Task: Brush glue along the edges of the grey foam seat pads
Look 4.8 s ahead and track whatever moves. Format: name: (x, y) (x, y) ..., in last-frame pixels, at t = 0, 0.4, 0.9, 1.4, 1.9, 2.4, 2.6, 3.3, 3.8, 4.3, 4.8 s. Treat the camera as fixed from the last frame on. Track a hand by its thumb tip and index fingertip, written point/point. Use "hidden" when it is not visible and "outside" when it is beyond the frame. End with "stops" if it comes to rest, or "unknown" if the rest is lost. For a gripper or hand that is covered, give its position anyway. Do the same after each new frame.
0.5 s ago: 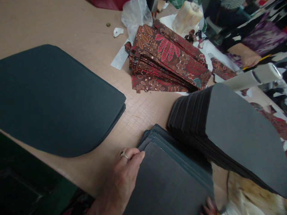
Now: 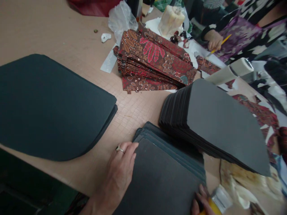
yellow-handled glue brush: (215, 206) (204, 208) (207, 207) (197, 199) (199, 201) (198, 199) (198, 199) (201, 202) stops
grey foam seat pad: (159, 185) (159, 193) (158, 204) (164, 209) (164, 205) (163, 205) (162, 205) (156, 203) (156, 204) (159, 204) (157, 202)
left hand: (132, 152)/(140, 145) (142, 158)/(150, 154) (154, 173)/(169, 169) (157, 175)/(169, 170) (147, 141)/(148, 143) (151, 142)/(149, 145) (151, 146)/(146, 145) (147, 160)/(144, 161) (154, 165)/(147, 162) (158, 164)/(155, 157) (152, 158)/(153, 152)
right hand: (192, 199)/(193, 196) (190, 195)/(190, 189) (194, 198)/(194, 190) (183, 189)/(183, 181) (184, 192)/(185, 185) (183, 190)/(184, 183) (183, 190)/(185, 183) (185, 193)/(187, 185) stops

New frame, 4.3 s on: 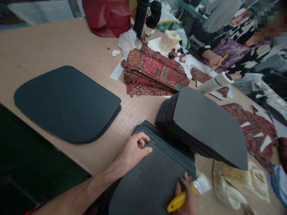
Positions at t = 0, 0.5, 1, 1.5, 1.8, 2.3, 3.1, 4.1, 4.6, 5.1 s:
yellow-handled glue brush: (189, 193) (189, 192) (189, 192) (188, 191) (189, 191) (187, 189) (185, 175) (177, 190) (101, 116) outside
dark green fabric panel: (67, 103) (67, 103) (67, 103) (67, 103) (67, 103) (67, 103) (67, 103) (66, 103) (56, 93) (119, 156)
left hand: (150, 149)/(148, 144) (146, 144)/(147, 140) (142, 139)/(143, 140) (141, 140)/(141, 140) (139, 138)/(138, 138) (136, 137)/(145, 132) (159, 159)/(166, 150) (74, 119)/(75, 123) (63, 118)/(70, 119) (76, 154)/(85, 140)
right hand: (176, 185)/(178, 180) (176, 185)/(178, 179) (176, 184)/(179, 179) (176, 183)/(178, 177) (175, 183)/(178, 177) (176, 183)/(178, 176) (175, 169)/(178, 161) (162, 177)/(170, 174) (87, 119)/(100, 104) (183, 212)/(187, 176)

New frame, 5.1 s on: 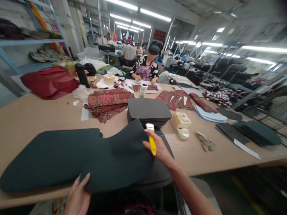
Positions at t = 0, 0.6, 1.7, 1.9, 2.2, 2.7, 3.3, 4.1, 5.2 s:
yellow-handled glue brush: (152, 139) (175, 145) (149, 99) (141, 103) (136, 95) (135, 90) (142, 87) (157, 90) (173, 99)
dark green fabric panel: (119, 158) (144, 152) (141, 143) stops
left hand: (92, 169)/(91, 164) (125, 163)/(118, 153) (154, 119)/(153, 113) (154, 119)/(153, 113) (154, 118)/(154, 112) (154, 117)/(153, 112) (154, 118)/(153, 111) (151, 118)/(153, 111) (147, 116)/(153, 111)
right hand: (144, 141)/(143, 131) (171, 148)/(169, 142) (144, 99)/(142, 100) (136, 104)/(136, 106) (132, 97)/(133, 99) (131, 90)/(133, 93) (138, 88)/(139, 90) (155, 91)/(155, 93) (171, 98)/(170, 100)

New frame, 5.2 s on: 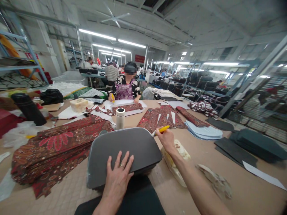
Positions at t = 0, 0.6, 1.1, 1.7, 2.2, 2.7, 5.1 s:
yellow-handled glue brush: (161, 130) (163, 139) (194, 178) (120, 180) (141, 170) (190, 158) hidden
grey foam seat pad: (124, 153) (124, 153) (124, 153) (124, 153) (124, 153) (124, 153) outside
left hand: (125, 170)/(133, 157) (127, 170)/(133, 157) (115, 162)/(118, 149) (87, 173)/(100, 157) (87, 173)/(101, 156) (93, 171)/(103, 155) unknown
right hand: (157, 128)/(156, 131) (161, 136)/(160, 139) (179, 169)/(178, 165) (105, 183)/(107, 184) (131, 170)/(134, 175) (178, 155)/(179, 160) unknown

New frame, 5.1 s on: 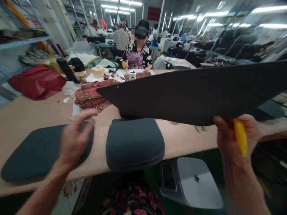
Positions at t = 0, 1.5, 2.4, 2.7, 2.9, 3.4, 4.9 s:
yellow-handled glue brush: (239, 134) (169, 132) (168, 133) (168, 133) (167, 133) (167, 132) (155, 139)
grey foam seat pad: (202, 94) (136, 132) (136, 133) (136, 134) (134, 134) (132, 134) (133, 146)
left hand: (93, 120)/(96, 110) (117, 139)/(109, 130) (117, 139)/(110, 130) (117, 140)/(110, 130) (117, 139)/(109, 130) (117, 139)/(109, 130) (129, 130)/(128, 127)
right hand: (212, 119)/(226, 117) (161, 133)/(164, 131) (159, 135)/(163, 134) (160, 135)/(163, 134) (160, 135)/(163, 133) (161, 135)/(163, 133) (151, 139)/(149, 138)

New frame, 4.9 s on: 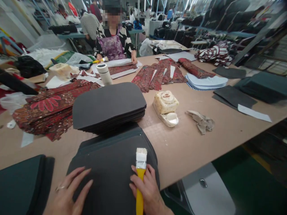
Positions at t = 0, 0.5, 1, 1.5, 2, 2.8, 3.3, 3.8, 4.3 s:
yellow-handled glue brush: (140, 179) (146, 167) (159, 158) (158, 143) (158, 142) (157, 142) (157, 141) (157, 139) (154, 139)
grey foam seat pad: (112, 185) (118, 159) (127, 151) (132, 145) (132, 144) (129, 146) (130, 145) (129, 145) (123, 150)
left hand: (97, 172)/(97, 163) (136, 133)/(137, 134) (138, 131)/(138, 134) (140, 129)/(138, 133) (142, 129)/(139, 133) (142, 129)/(139, 132) (142, 128)/(139, 132) (142, 129)/(140, 131) (142, 135)/(144, 128)
right hand: (134, 181)/(131, 179) (138, 172)/(133, 171) (145, 159)/(144, 154) (150, 142)/(150, 136) (150, 141)/(150, 135) (148, 138)/(151, 133) (149, 137)/(151, 133) (149, 135)/(151, 133) (148, 135)/(148, 133)

